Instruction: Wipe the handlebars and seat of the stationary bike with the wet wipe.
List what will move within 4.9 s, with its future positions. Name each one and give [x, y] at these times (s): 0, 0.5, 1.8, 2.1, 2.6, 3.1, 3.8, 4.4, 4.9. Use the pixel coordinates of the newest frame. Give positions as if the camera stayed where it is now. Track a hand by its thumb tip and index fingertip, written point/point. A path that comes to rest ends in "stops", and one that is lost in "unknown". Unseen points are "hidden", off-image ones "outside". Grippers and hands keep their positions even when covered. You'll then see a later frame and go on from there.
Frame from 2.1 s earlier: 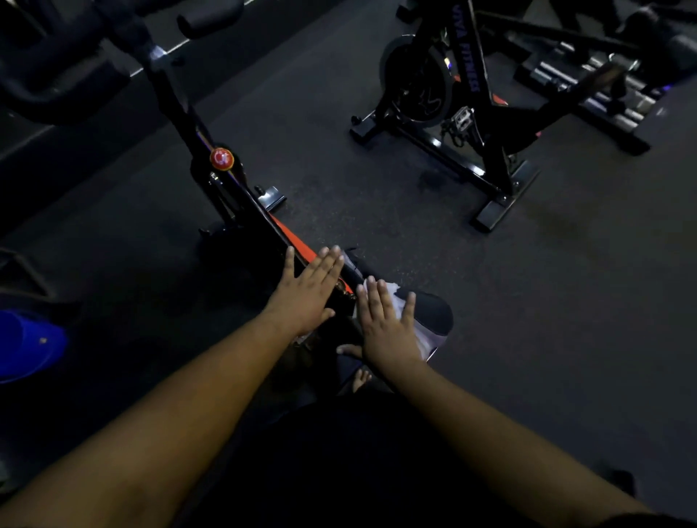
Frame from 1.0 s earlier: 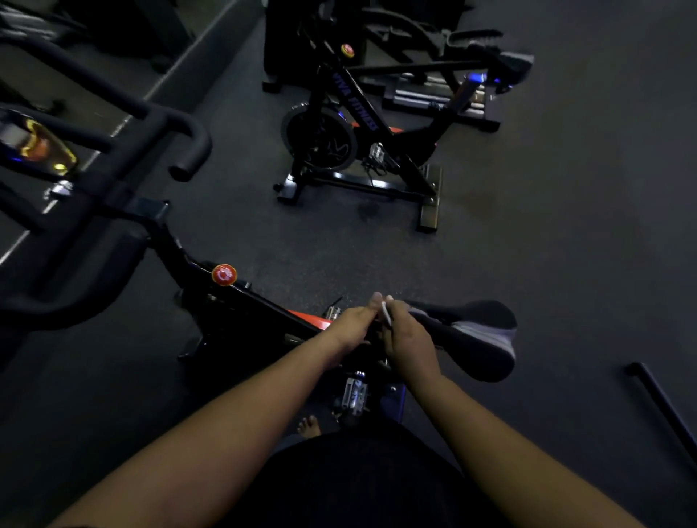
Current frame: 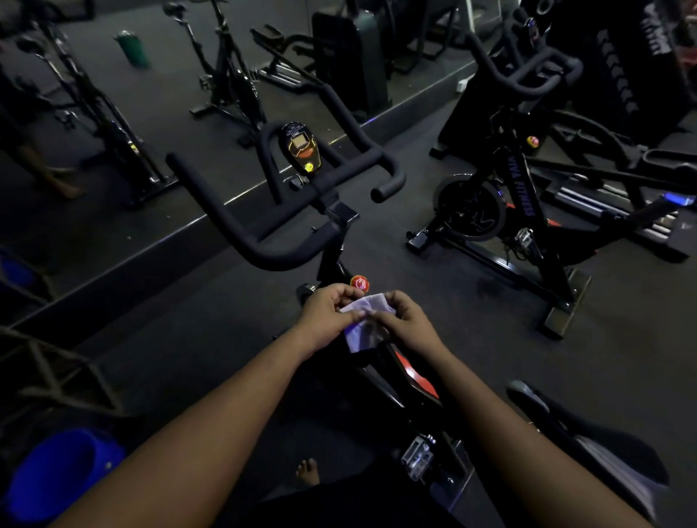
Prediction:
white wet wipe: [367, 321] [366, 290] [359, 280] [378, 313] [411, 369] [462, 399] [472, 408] [461, 393] [417, 288]
left hand: [365, 314]/[361, 299] [336, 264]/[333, 233] [342, 237]/[341, 213] [344, 238]/[343, 211] [353, 277]/[369, 244] [392, 336]/[404, 305] [374, 332]/[385, 307] [383, 333]/[391, 310] [411, 293]/[412, 298]
right hand: [369, 313]/[374, 309] [371, 285]/[372, 284] [347, 305]/[344, 286] [370, 331]/[368, 310] [410, 387]/[411, 360] [451, 419]/[452, 395] [475, 426]/[464, 408] [455, 402]/[451, 386] [400, 304]/[426, 279]

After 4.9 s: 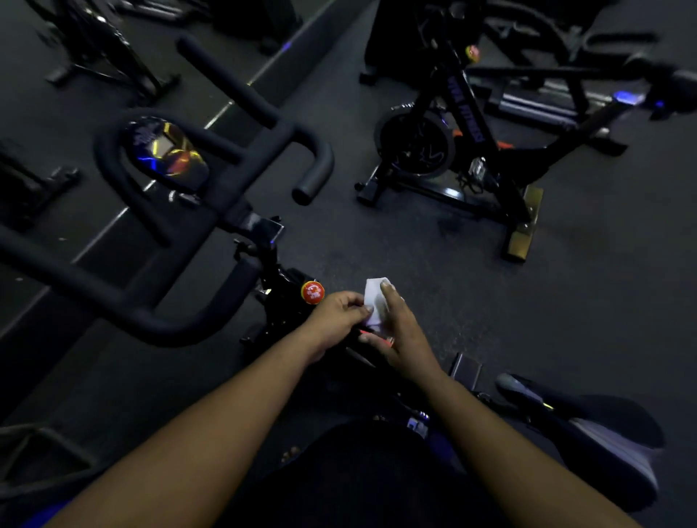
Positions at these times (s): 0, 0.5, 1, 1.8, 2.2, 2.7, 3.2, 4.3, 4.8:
white wet wipe: [377, 302] [273, 292] [232, 286] [202, 313] [217, 298] [293, 177] [304, 163] [304, 132] [279, 114]
left hand: [370, 310]/[373, 314] [244, 297]/[251, 287] [164, 298]/[152, 262] [164, 296]/[140, 248] [165, 296]/[137, 248] [241, 232]/[217, 181] [252, 244]/[224, 189] [245, 232]/[209, 179] [200, 223]/[132, 177]
right hand: [360, 331]/[385, 286] [281, 283]/[292, 283] [225, 349]/[222, 297] [176, 384]/[195, 311] [216, 337]/[194, 307] [289, 201]/[283, 174] [288, 215]/[289, 177] [303, 165]/[304, 129] [279, 127]/[273, 128]

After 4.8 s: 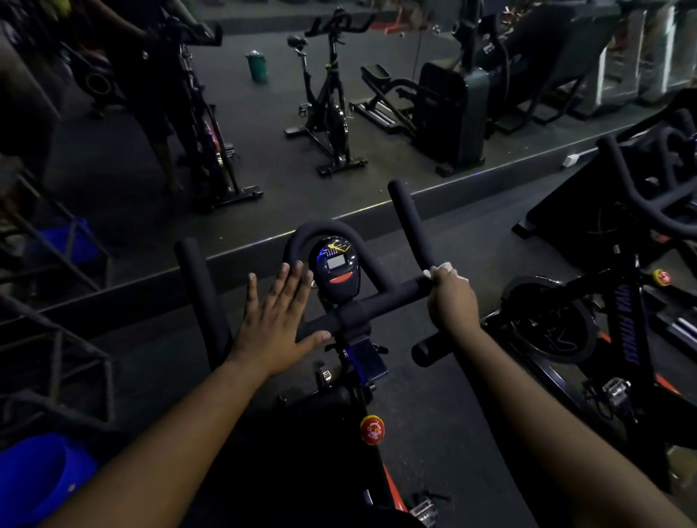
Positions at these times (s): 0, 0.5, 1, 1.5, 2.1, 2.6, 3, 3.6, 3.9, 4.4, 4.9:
white wet wipe: [441, 271] [433, 264] [417, 251] [416, 250] [396, 191] [409, 194] [408, 228] [408, 199] [432, 261] [379, 227] [377, 272]
right hand: [435, 282]/[428, 277] [439, 278]/[429, 260] [424, 268]/[415, 245] [416, 266]/[423, 235] [404, 208]/[396, 183] [440, 219]/[417, 191] [417, 253]/[408, 249] [416, 228]/[404, 200] [444, 292]/[421, 265] [383, 249]/[373, 231] [413, 302]/[371, 285]

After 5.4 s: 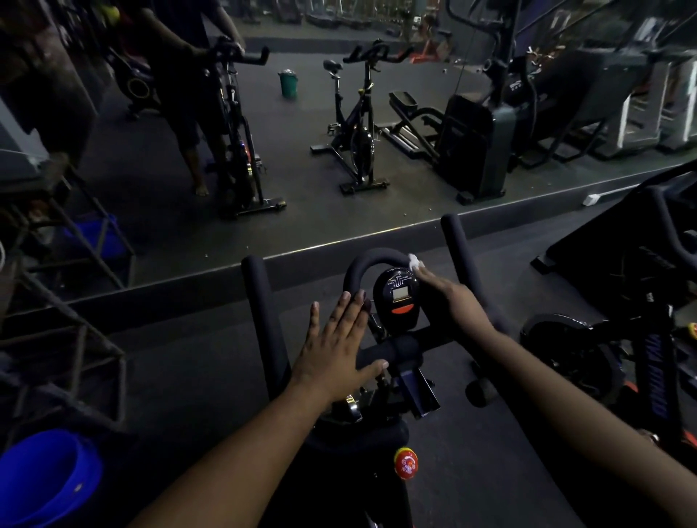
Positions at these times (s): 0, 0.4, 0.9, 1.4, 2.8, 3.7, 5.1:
white wet wipe: [414, 263] [442, 267] [373, 254] [335, 288] [417, 271] [409, 327] [324, 361]
left hand: [385, 359]/[364, 298] [385, 359]/[363, 297] [339, 377]/[303, 328] [339, 378]/[311, 322] [346, 384]/[331, 322] [347, 382]/[330, 320] [289, 396]/[272, 333]
right hand: [426, 304]/[409, 267] [461, 277]/[440, 256] [368, 278]/[367, 250] [361, 323]/[337, 290] [371, 316]/[411, 270] [406, 359]/[400, 322] [308, 411]/[324, 370]

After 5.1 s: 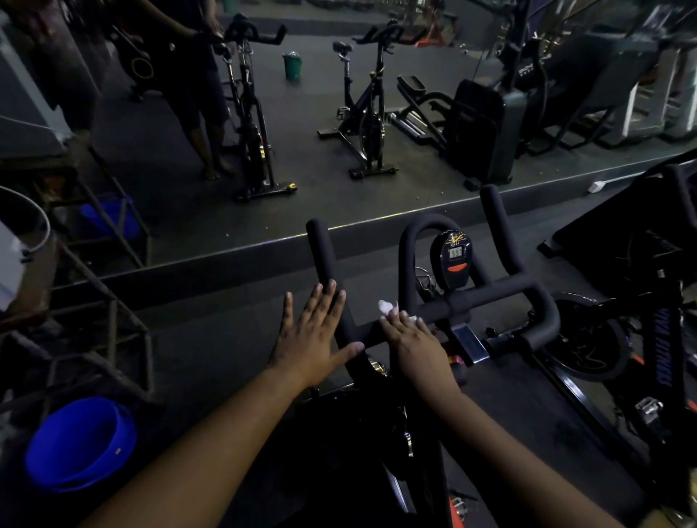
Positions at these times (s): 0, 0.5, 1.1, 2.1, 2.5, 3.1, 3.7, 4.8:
white wet wipe: [390, 311] [361, 325] [310, 235] [331, 278] [374, 327] [373, 316] [437, 365] [424, 398]
left hand: [361, 341]/[339, 288] [347, 330]/[328, 273] [295, 243]/[300, 203] [322, 271]/[344, 238] [357, 307]/[380, 265] [357, 298]/[381, 264] [373, 341]/[395, 297] [373, 339]/[395, 301]
right hand: [384, 351]/[385, 322] [372, 357]/[365, 337] [312, 253]/[299, 234] [322, 299]/[323, 296] [379, 336]/[383, 335] [356, 343]/[361, 331] [427, 394]/[436, 382] [405, 400]/[411, 390]

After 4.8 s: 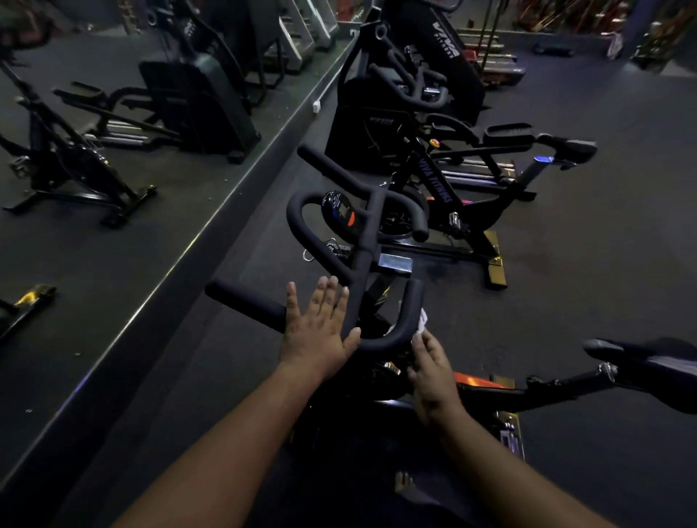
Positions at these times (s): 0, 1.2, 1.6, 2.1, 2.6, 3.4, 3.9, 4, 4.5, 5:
white wet wipe: [420, 321] [382, 342] [386, 247] [383, 259] [369, 212] [342, 214] [351, 209] [347, 218] [361, 223] [372, 185]
left hand: [358, 322]/[342, 282] [359, 326]/[343, 284] [376, 298]/[344, 253] [376, 298]/[338, 253] [371, 293]/[333, 248] [370, 293]/[331, 251] [368, 292]/[336, 246] [367, 295]/[335, 249] [373, 288]/[334, 247] [369, 294]/[332, 250]
right hand: [414, 335]/[407, 326] [388, 379]/[374, 353] [398, 257]/[392, 250] [405, 276]/[383, 262] [379, 236]/[366, 225] [363, 248]/[342, 224] [367, 248]/[350, 221] [365, 253]/[345, 230] [377, 257]/[363, 233] [396, 194]/[375, 185]

